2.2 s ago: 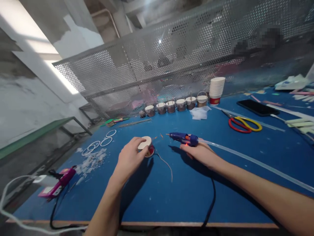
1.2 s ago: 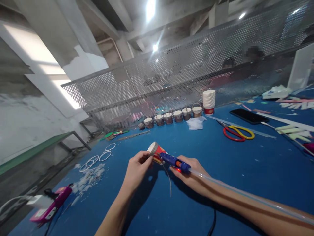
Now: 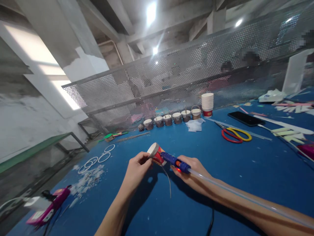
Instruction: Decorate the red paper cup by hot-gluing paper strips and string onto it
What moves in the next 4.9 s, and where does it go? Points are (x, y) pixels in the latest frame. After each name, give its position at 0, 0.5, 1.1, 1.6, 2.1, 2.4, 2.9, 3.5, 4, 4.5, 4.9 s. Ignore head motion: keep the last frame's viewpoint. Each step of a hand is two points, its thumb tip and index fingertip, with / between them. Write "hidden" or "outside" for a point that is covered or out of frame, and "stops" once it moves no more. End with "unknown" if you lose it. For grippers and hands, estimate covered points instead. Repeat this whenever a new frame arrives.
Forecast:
red paper cup: (157, 154) (157, 155) (158, 156) (157, 157) (157, 159) (157, 156) (158, 152) (165, 158) (168, 163) (168, 166) (167, 167)
blue hot glue gun: (176, 163) (176, 163) (178, 159) (177, 161) (182, 146) (186, 151) stops
piece of twine: (169, 180) (169, 180) (168, 180) (168, 180) (167, 181) (167, 180) (166, 177) (171, 182) (175, 184) (180, 184) hidden
left hand: (153, 160)/(154, 161) (152, 161)/(153, 162) (150, 163)/(152, 162) (149, 163)/(151, 163) (149, 161)/(149, 162) (150, 160)/(151, 159) (152, 157)/(153, 157) (163, 163)/(165, 163) (164, 164)/(164, 168) (163, 164)/(160, 172) (162, 165)/(157, 173)
right hand: (173, 167)/(176, 171) (172, 166)/(177, 172) (172, 163)/(181, 171) (172, 164)/(180, 171) (177, 150)/(183, 159) (183, 144)/(185, 154) (189, 149)/(198, 158) (169, 161)/(169, 166) stops

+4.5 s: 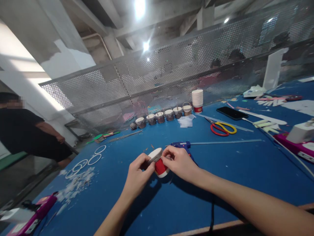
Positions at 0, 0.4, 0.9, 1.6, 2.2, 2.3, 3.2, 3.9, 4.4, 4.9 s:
red paper cup: (159, 163) (159, 164) (160, 165) (161, 162) (147, 153) (141, 149) (139, 148) (147, 154) (156, 157) (149, 158)
blue hot glue gun: (182, 146) (182, 146) (182, 146) (182, 146) (182, 146) (182, 146) (180, 143) (183, 132) (176, 139) (174, 148)
piece of twine: (171, 180) hidden hidden hidden (159, 152) (161, 143) (146, 164) (155, 170) (162, 171) (158, 169)
left hand: (154, 162)/(151, 170) (153, 162)/(148, 171) (154, 165)/(150, 172) (154, 167)/(160, 169) (142, 157)/(141, 158) (138, 153)/(137, 155) (137, 153)/(135, 154) (145, 159)/(145, 161) (154, 161)/(153, 161) (146, 161)/(145, 162)
right hand: (163, 158)/(163, 161) (163, 159)/(163, 162) (163, 161)/(165, 162) (166, 163)/(162, 165) (170, 148)/(168, 152) (176, 137)/(174, 142) (180, 146)/(189, 150) (174, 148)/(178, 148) (167, 150)/(173, 155) (165, 159)/(167, 162)

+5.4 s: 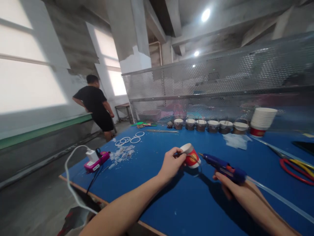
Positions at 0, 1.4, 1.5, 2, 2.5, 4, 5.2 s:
blue hot glue gun: (225, 168) (217, 171) (218, 171) (219, 171) (217, 173) (222, 167) (218, 172)
right hand: (214, 171)/(219, 186) (211, 173)/(217, 182) (212, 172)/(218, 182) (213, 173)/(219, 183) (210, 174)/(216, 184) (216, 169)/(226, 183) (212, 174)/(219, 185)

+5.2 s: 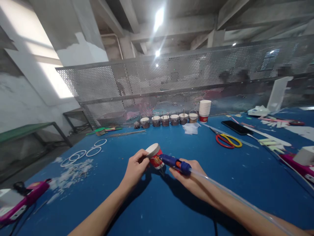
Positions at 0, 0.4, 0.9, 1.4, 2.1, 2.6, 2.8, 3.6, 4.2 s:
red paper cup: (156, 156) (156, 156) (156, 158) (156, 160) (152, 153) (154, 154) (157, 154) (158, 163) (160, 164)
blue hot glue gun: (176, 164) (177, 161) (178, 159) (179, 156) (183, 150) (185, 153) (183, 150) stops
piece of twine: (162, 170) (162, 170) (160, 174) (159, 175) (157, 167) (157, 168) (162, 169) (162, 164) (163, 164)
left hand: (148, 161)/(150, 162) (148, 160)/(150, 162) (148, 160)/(149, 161) (148, 159)/(148, 161) (143, 155)/(145, 156) (146, 156)/(149, 156) (152, 160)/(153, 158) (154, 163)/(155, 166) (157, 165)/(159, 163)
right hand: (172, 168)/(179, 175) (173, 165)/(179, 173) (173, 164)/(183, 173) (173, 163)/(182, 171) (178, 152)/(180, 156) (190, 160)/(197, 165) (178, 175)/(179, 178) (163, 160)/(164, 165) (165, 161)/(166, 165)

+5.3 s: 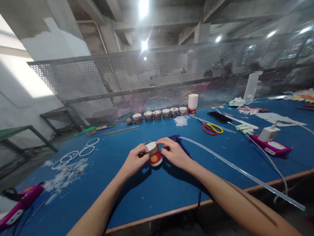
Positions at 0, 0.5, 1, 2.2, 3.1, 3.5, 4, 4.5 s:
red paper cup: (154, 154) (154, 155) (153, 154) (145, 146) (142, 145) (144, 148) (145, 147) (153, 147)
piece of twine: hidden hidden hidden (147, 145) hidden hidden hidden (154, 146)
left hand: (149, 155)/(147, 159) (151, 156)/(154, 154) (148, 154)/(149, 154) (139, 146)/(139, 148) (137, 145)/(137, 146) (140, 145)/(139, 147) (140, 147)/(140, 148) (147, 147)/(147, 148)
right hand: (163, 150)/(155, 147) (160, 149)/(157, 151) (157, 153)/(158, 154) (170, 157)/(169, 160) outside (140, 214)/(151, 184) (188, 205)/(192, 219) (237, 232)/outside

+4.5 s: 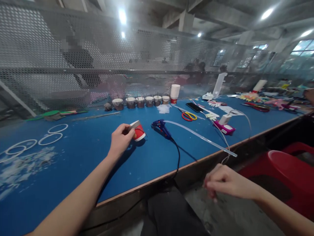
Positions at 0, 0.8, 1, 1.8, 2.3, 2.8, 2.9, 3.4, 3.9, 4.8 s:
blue hot glue gun: (160, 127) (161, 124) (159, 131) (157, 128) (159, 131) (156, 134) (155, 136) (156, 137) (157, 137) (159, 134)
left hand: (132, 131)/(132, 132) (135, 133)/(133, 136) (136, 134)/(135, 137) (142, 132)/(140, 135) (139, 132)/(137, 133) (139, 133)/(138, 134) (139, 133)/(138, 135) (138, 133)/(139, 136) stops
right hand: (202, 179)/(207, 196) (158, 127)/(157, 128) (156, 136)/(157, 136) (152, 132)/(154, 132) (154, 135)/(158, 139) (152, 137)/(157, 142) (151, 138)/(158, 142) (152, 139)/(158, 143) (153, 140)/(159, 144) (154, 137)/(161, 141)

